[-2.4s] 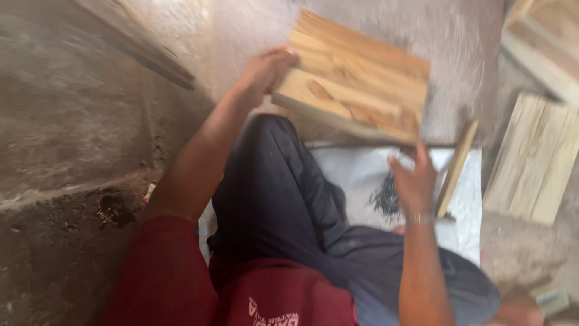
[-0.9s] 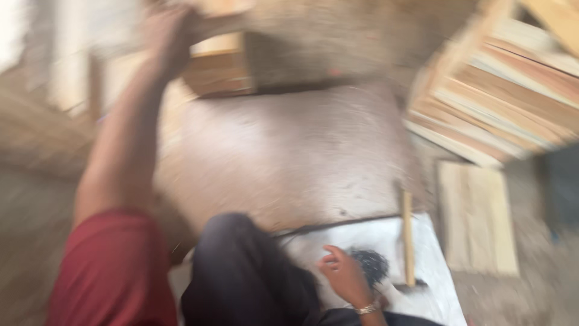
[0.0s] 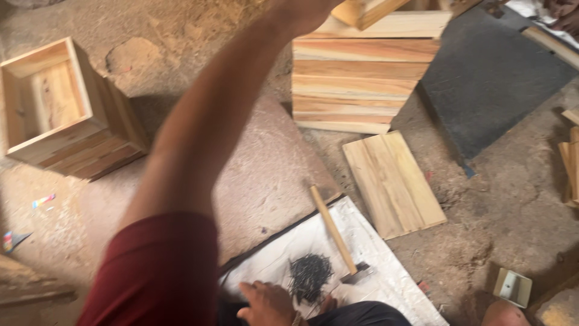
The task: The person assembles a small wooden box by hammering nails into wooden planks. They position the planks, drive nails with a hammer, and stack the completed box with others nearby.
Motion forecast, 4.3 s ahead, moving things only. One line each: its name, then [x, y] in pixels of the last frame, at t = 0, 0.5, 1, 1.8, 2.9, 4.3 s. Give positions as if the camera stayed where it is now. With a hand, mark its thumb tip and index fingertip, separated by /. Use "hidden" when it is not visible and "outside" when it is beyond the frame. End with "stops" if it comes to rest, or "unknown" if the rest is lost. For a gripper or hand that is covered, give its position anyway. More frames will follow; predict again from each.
open rectangular wooden frame: hidden hidden [190, 161] [218, 258] [187, 202] [176, 225]
set of three pale wooden planks: [394, 184] [394, 184] [394, 184] [394, 184] [394, 184] [381, 181]
right hand: [241, 316]/[243, 285] [245, 312]/[244, 283] [284, 263]/[284, 249] [300, 266]/[303, 248] [295, 252]/[300, 239] [399, 221]/[432, 207]

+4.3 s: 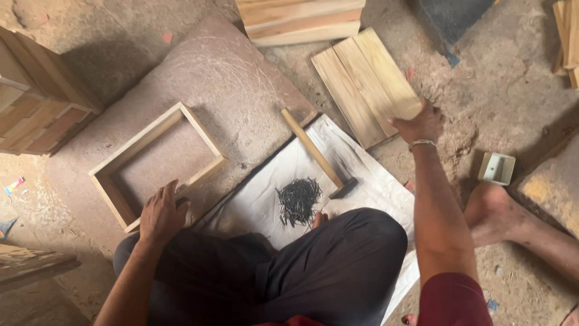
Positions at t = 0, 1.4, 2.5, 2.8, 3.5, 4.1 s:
set of three pale wooden planks: [366, 87] [354, 87] [242, 217] [236, 217] [231, 218] [238, 194]
left hand: [189, 205]/[175, 181] [189, 206]/[174, 182] [216, 190]/[243, 165] [203, 201]/[226, 176] [187, 210]/[215, 179] [196, 214]/[210, 208]
right hand: [389, 124]/[422, 102] [387, 116]/[389, 111] [297, 264]/[303, 258] [315, 250]/[318, 234] [299, 241]/[293, 222] [295, 233]/[300, 222]

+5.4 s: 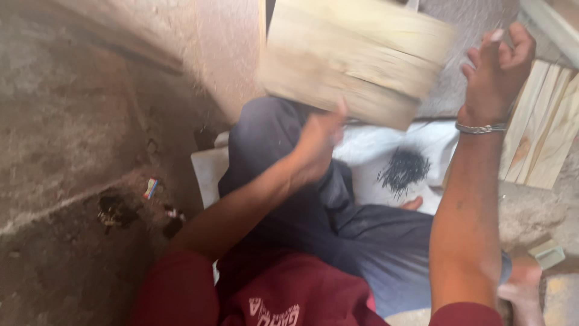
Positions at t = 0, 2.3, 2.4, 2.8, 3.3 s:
set of three pale wooden planks: [355, 56] [350, 45] [343, 44] [344, 29] [354, 22]
right hand: [491, 43]/[505, 33] [371, 107]/[398, 63] [367, 108]/[395, 65] [373, 99]/[404, 61] [426, 92]/[433, 73]

